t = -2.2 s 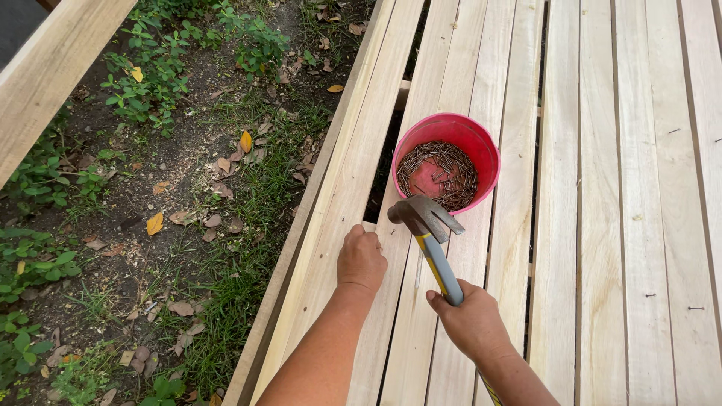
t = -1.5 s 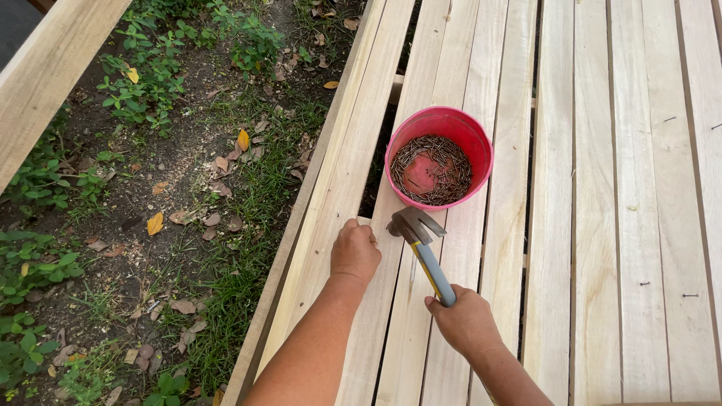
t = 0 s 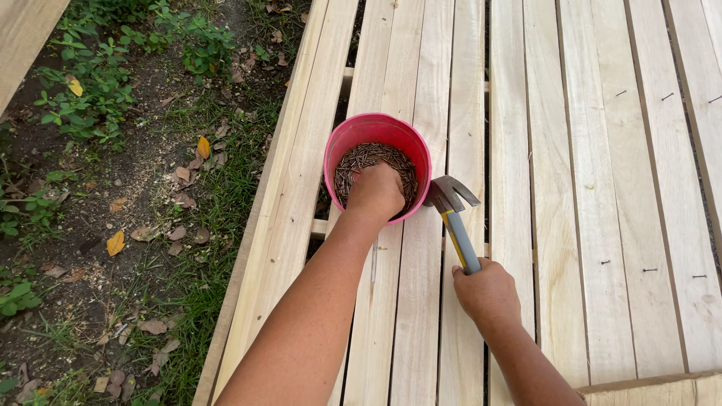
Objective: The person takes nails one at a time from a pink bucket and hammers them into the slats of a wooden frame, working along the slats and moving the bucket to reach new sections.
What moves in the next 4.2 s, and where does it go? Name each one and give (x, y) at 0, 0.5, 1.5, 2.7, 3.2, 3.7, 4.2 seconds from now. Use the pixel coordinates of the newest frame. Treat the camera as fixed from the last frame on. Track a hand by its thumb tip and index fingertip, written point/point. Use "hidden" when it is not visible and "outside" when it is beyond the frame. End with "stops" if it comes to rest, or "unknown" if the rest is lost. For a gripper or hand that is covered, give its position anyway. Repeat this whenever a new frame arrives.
claw hammer with gray and yellow handle: (457, 231) (459, 231) (456, 235) (430, 266) (426, 262) (427, 261) (471, 258)
small metal nail: hidden hidden (374, 202) (388, 226) stops
left hand: (394, 193)/(399, 190) (388, 163)/(389, 161) (367, 202)/(367, 195) (388, 229)/(386, 227) (383, 236)/(382, 231) (375, 241)/(373, 239) (374, 241)/(373, 240)
right hand: (457, 269)/(467, 273) (456, 270)/(470, 274) (452, 273)/(462, 280) (431, 305)/(443, 324) (425, 303)/(437, 319) (426, 302)/(437, 317) (466, 298)/(476, 311)

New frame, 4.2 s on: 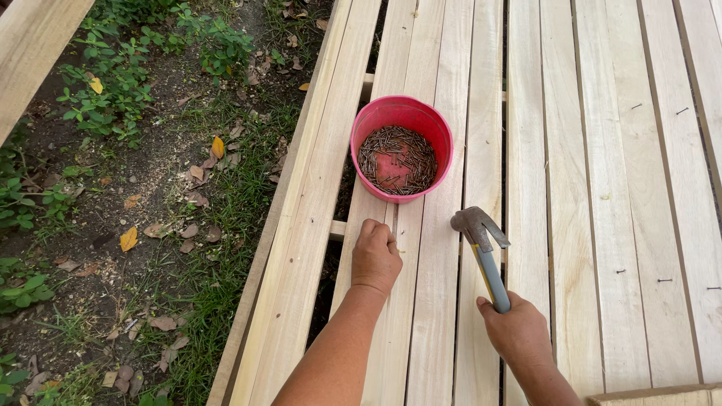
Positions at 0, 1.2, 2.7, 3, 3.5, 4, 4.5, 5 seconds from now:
claw hammer with gray and yellow handle: (485, 262) (496, 260) (496, 259) (496, 259) (497, 260) (494, 260) (485, 283) (491, 285)
small metal nail: hidden hidden hidden (418, 187) (439, 239) (437, 241) (440, 243) (442, 245)
left hand: (390, 243)/(389, 242) (418, 181)/(419, 181) (415, 195)/(415, 199) (420, 182)/(423, 186) (432, 237)/(432, 239) (432, 241)/(432, 241) (436, 245)/(436, 246) (416, 248)/(418, 247)
right hand: (480, 301)/(489, 314) (496, 300)/(502, 309) (496, 298)/(503, 306) (497, 299)/(503, 306) (496, 298)/(504, 303) (494, 301)/(502, 310) (478, 319)/(489, 324) (480, 320)/(487, 336)

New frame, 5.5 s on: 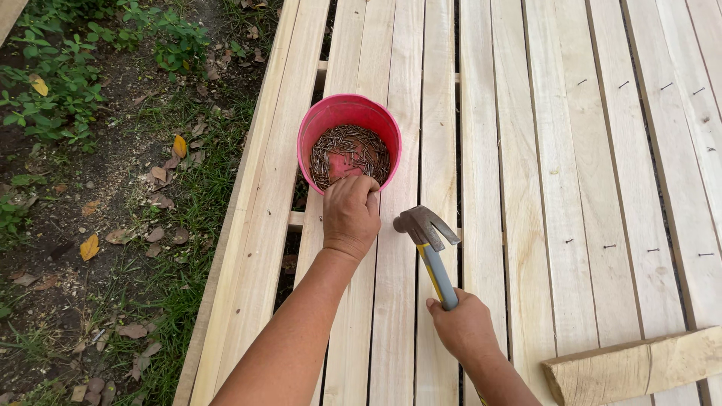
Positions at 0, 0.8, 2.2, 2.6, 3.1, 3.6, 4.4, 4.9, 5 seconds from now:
claw hammer with gray and yellow handle: (432, 262) (519, 270) (516, 259) (517, 260) (517, 265) (511, 271) (488, 258) (465, 262) (463, 259)
small metal nail: hidden hidden (376, 176) (387, 170) (425, 220) (428, 226) stops
left hand: (373, 191)/(375, 189) (385, 190)/(402, 168) (383, 171)/(386, 170) (385, 166)/(384, 164) (425, 218)/(423, 216) (429, 226)/(427, 224) (425, 231)/(429, 228) (391, 193)/(394, 175) (388, 194)/(396, 176)
right hand: (429, 300)/(440, 317) (513, 308)/(517, 319) (506, 301)/(508, 309) (508, 305)/(508, 317) (509, 306)/(512, 316) (496, 310)/(503, 330) (472, 297)/(485, 317) (462, 300)/(473, 313) (459, 300)/(469, 309)

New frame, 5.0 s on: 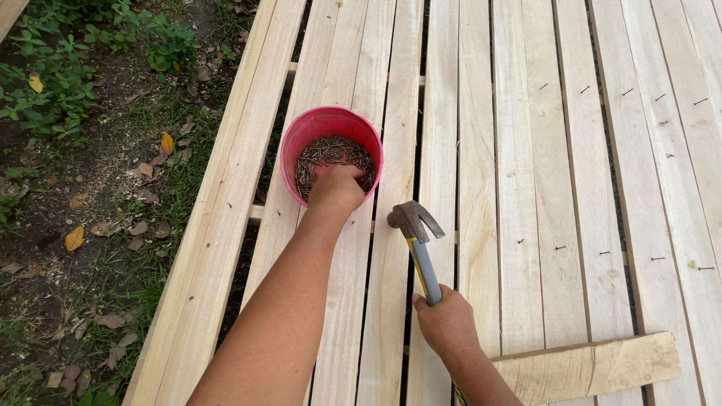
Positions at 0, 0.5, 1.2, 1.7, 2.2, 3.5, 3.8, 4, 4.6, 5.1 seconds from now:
claw hammer with gray and yellow handle: (421, 257) (472, 285) (497, 259) (495, 259) (493, 260) (478, 271) (468, 270) (476, 265) (467, 265) (459, 262)
small metal nail: hidden hidden hidden (430, 210) (433, 223) (434, 231) stops
left hand: (351, 191)/(361, 175) (351, 190)/(359, 186) (343, 161)/(346, 161) (425, 204)/(428, 206) (429, 220)/(424, 220) (436, 233)/(429, 238) (433, 232)/(428, 235) (422, 239)/(419, 233) (419, 243)/(421, 245) (418, 244)/(422, 246)
right hand: (414, 296)/(425, 306) (458, 324)/(467, 341) (485, 297)/(492, 308) (485, 297)/(491, 309) (485, 298)/(490, 309) (468, 308)/(476, 324) (466, 310)/(479, 322) (470, 303)/(480, 317) (458, 304)/(465, 318) (457, 305)/(468, 317)

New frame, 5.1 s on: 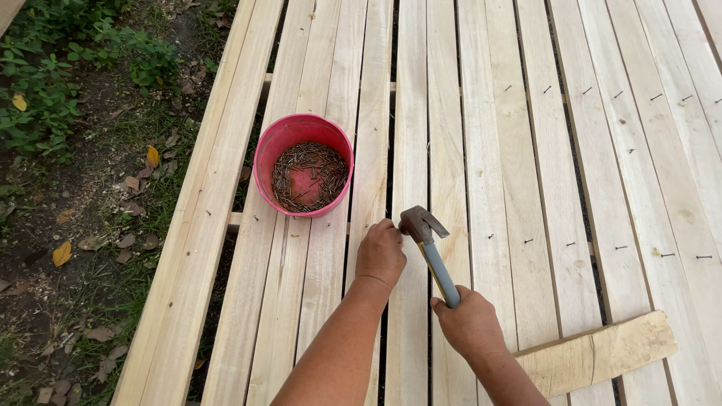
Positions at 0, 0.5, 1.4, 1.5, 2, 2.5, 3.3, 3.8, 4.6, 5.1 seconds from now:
claw hammer with gray and yellow handle: (433, 258) (473, 245) (469, 245) (469, 245) (468, 244) (469, 244) (482, 270) (481, 270) (487, 264) (472, 262)
pink bucket of nails: (302, 165) (302, 165) (314, 167) (320, 167) stops
small metal nail: hidden hidden hidden hidden (335, 173) (347, 172) (448, 230) stops
left hand: (395, 243)/(399, 245) (371, 200)/(371, 201) (341, 201)/(346, 194) (344, 204)/(348, 197) (332, 174)/(337, 168) (341, 173)/(347, 165) (444, 230)/(443, 229) (448, 232)/(447, 233) (439, 249)/(438, 248) (433, 254)/(435, 256)
right hand: (432, 301)/(444, 311) (462, 287)/(471, 298) (462, 287)/(468, 295) (462, 287)/(468, 297) (462, 287)/(468, 295) (460, 286)/(467, 298) (468, 309)/(477, 323) (467, 310)/(474, 326) (475, 305)/(485, 318) (466, 303)/(477, 310)

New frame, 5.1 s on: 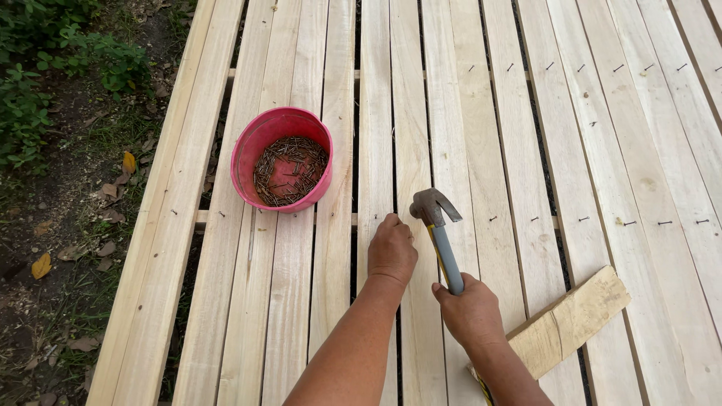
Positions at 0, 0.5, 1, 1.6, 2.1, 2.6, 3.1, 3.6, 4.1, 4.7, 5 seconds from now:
claw hammer with gray and yellow handle: (442, 245) (444, 242) (436, 250) (441, 281) (438, 276) (438, 306) (537, 400) outside hidden hidden hidden
pink bucket of nails: (282, 159) (282, 159) (282, 159) (296, 159) (369, 268) (360, 287) (392, 353) outside outside hidden outside
left hand: (407, 239)/(409, 242) (405, 240)/(409, 241) (395, 230)/(402, 217) (308, 213)/(320, 209) (373, 322)/(382, 301) (375, 334)/(384, 317) outside outside outside outside outside
right hand: (436, 285)/(449, 292) (433, 286)/(444, 293) (430, 288)/(442, 289) (426, 317)/(438, 331) (424, 314)/(436, 325) (428, 348)/(443, 362) outside outside unknown

